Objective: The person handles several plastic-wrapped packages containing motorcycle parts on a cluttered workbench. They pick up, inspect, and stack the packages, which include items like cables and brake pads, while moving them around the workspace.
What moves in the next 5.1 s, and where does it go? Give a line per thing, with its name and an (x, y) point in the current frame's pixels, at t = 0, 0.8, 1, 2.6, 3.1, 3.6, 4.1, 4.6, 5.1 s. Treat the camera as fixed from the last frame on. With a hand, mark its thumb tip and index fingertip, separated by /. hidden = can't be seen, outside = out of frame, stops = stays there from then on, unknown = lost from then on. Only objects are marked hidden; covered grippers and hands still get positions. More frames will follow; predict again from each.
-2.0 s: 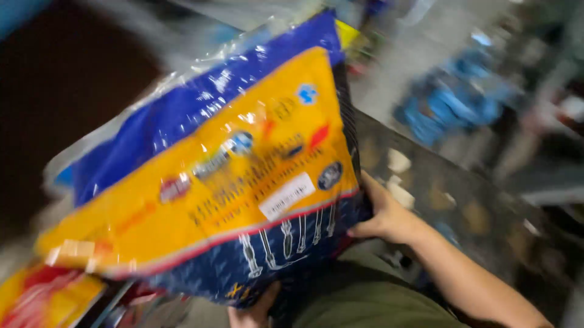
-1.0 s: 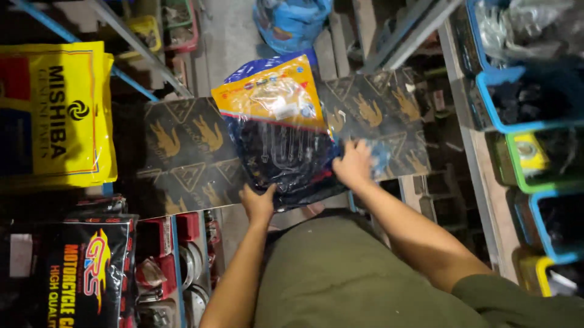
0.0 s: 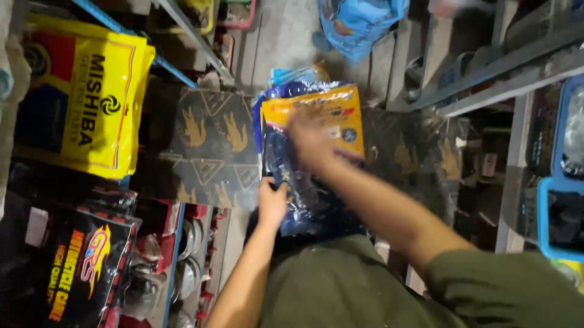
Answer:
yellow and navy motorcycle cable packet: (312, 159) (269, 157) (290, 163) (288, 152) (278, 168) (297, 168) (297, 165) (287, 164) (319, 166)
left hand: (285, 188)/(276, 181) (278, 181)/(258, 147) (280, 185)/(267, 155) (249, 174)/(238, 148) (231, 162)/(225, 162) (248, 196)/(242, 183) (250, 194)/(242, 183) (243, 184)/(236, 181) (272, 196)/(270, 185)
right hand: (290, 140)/(294, 119) (292, 121)/(293, 105) (232, 157)/(228, 141) (260, 148)/(254, 134) (246, 146)/(238, 137) (254, 153)/(247, 142) (262, 201)/(256, 188) (362, 172)/(359, 161) (276, 184)/(271, 172)

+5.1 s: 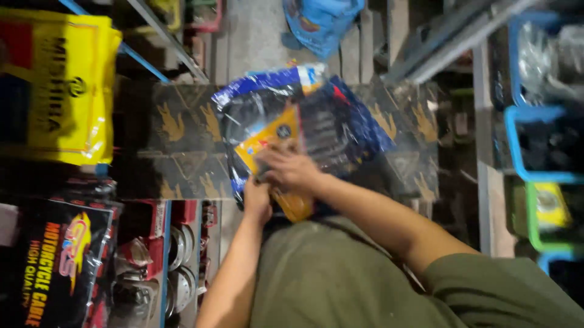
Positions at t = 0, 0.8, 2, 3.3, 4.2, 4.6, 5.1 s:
yellow and navy motorcycle cable packet: (312, 144) (304, 145) (289, 106) (283, 117) (275, 152) outside outside
dark blue wiping cloth: (262, 170) hidden (270, 144) hidden hidden hidden hidden
left hand: (270, 179)/(267, 169) (271, 174)/(266, 169) (289, 188)/(283, 167) (280, 189)/(282, 171) (230, 218)/(156, 241) outside outside
right hand: (272, 165)/(266, 153) (328, 110)/(338, 98) (280, 158)/(264, 150) (329, 81)/(324, 64) (340, 129)/(345, 128) (215, 279)/(178, 251) outside

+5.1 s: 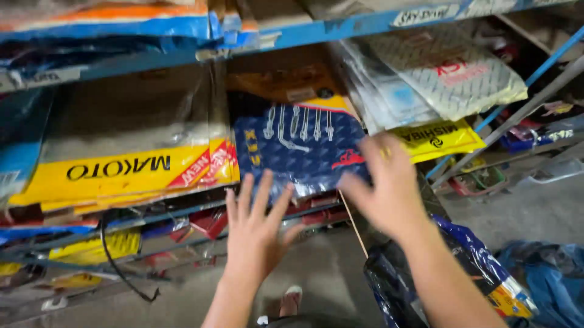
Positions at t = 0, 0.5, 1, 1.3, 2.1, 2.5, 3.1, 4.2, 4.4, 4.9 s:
yellow and navy motorcycle cable packet: (294, 128) (288, 107) (396, 211) stops
black and blue control cable packet: (447, 260) (447, 260) (447, 260) (455, 247) (463, 303) (451, 298) (446, 284) (513, 327) outside outside
dark blue wiping cloth: hidden hidden hidden (541, 302) hidden hidden outside (488, 315) (533, 277) (545, 282)
left hand: (298, 215)/(289, 179) (283, 181)/(290, 152) (417, 235)/(427, 219) (426, 247)/(427, 226) (419, 294)/(421, 292) (409, 277)/(411, 280) (401, 257)/(402, 258) outside outside outside
right hand: (344, 177)/(358, 137) (337, 163)/(316, 138) (423, 237)/(427, 217) (487, 293)/(504, 281) (434, 266)/(434, 257) (455, 275)/(465, 274) outside outside (517, 292)/(526, 284) (519, 294)/(530, 286)

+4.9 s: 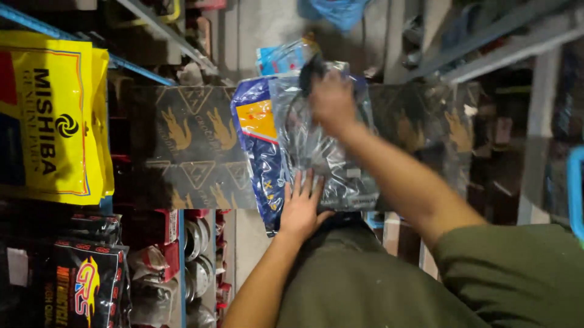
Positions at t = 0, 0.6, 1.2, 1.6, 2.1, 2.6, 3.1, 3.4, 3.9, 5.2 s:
black and blue control cable packet: (324, 146) (314, 159) (311, 167) (294, 160) (294, 168) (259, 180) (210, 162) (124, 257) outside hidden
dark blue wiping cloth: (313, 73) (367, 192) (292, 170) (275, 181) (254, 194) (321, 140) hidden hidden hidden (303, 254)
left hand: (333, 217)/(322, 179) (311, 209)/(317, 190) (264, 201)/(265, 196) (252, 207)/(257, 202) (249, 198)/(254, 193) (194, 191)/(205, 185) (91, 154)/(71, 127) (136, 316)/(135, 302) outside (186, 257)/(180, 244)
right hand: (309, 103)/(310, 87) (362, 209)/(367, 193) (287, 186)/(280, 179) (250, 181)/(248, 176) (266, 197)/(267, 195) (304, 164)/(329, 138) (300, 154)/(298, 151) (222, 225)/(211, 202) outside (220, 247)/(211, 232)

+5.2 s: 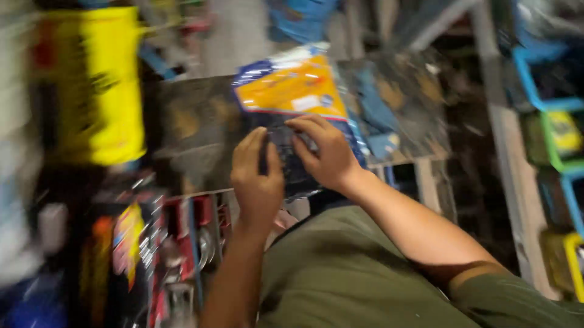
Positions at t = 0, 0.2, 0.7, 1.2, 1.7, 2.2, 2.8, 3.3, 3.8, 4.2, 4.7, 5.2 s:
second yellow and navy motorcycle cable packet: (297, 114) (303, 116) (307, 119) (315, 123) (321, 125) (326, 116) (285, 110) (325, 91) (323, 102) (325, 108) (337, 97) (350, 104)
dark blue wiping cloth: (374, 105) (374, 105) (347, 108) (322, 111) (299, 114) hidden hidden outside (407, 50) (377, 82) (355, 106) (352, 91)
left hand: (268, 146)/(263, 130) (276, 134)/(261, 124) (287, 138)/(269, 140) (299, 149)/(278, 153) (299, 148)/(286, 153) (300, 142)/(292, 146) (271, 131)/(262, 134) (346, 88)/(335, 86) (347, 152)/(326, 130) (349, 148)/(326, 132) (326, 150)/(312, 124) (317, 147)/(307, 128)
right hand: (293, 139)/(285, 123) (355, 112)/(359, 93) (313, 112)/(310, 93) (264, 116)/(260, 114) (274, 120)/(281, 126) (334, 142)/(322, 130) (326, 133)/(329, 120) (405, 73)/(400, 38) (298, 87)/(290, 81) (277, 106)/(271, 94) (351, 155)/(338, 142) (336, 131)/(322, 131)

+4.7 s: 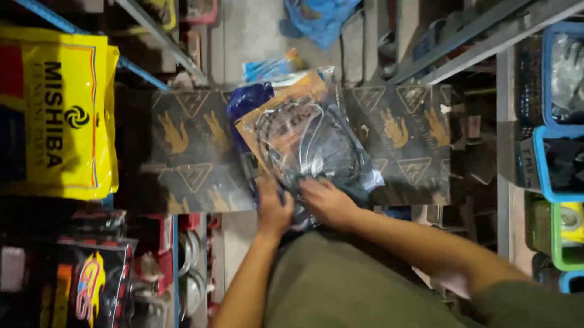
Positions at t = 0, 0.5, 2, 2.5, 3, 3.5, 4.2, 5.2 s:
second yellow and navy motorcycle cable packet: (306, 146) (321, 152) (308, 155) (322, 148) (313, 155) (312, 156) (311, 151) (310, 161)
dark blue wiping cloth: (299, 182) (289, 167) (331, 139) (314, 187) (281, 156) (287, 143) (260, 141) (289, 168)
left hand: (286, 195)/(276, 167) (281, 187)/(274, 167) (296, 186)/(273, 174) (299, 193)/(280, 173) (300, 197)/(282, 180) (304, 197)/(281, 181) (308, 202)/(288, 189) (290, 205)/(279, 185)
right hand: (309, 206)/(299, 190) (296, 182)/(283, 178) (335, 167)/(332, 149) (321, 207)/(312, 192) (297, 176)/(287, 168) (295, 167)/(285, 157) (265, 167)/(256, 157) (299, 190)/(295, 180)

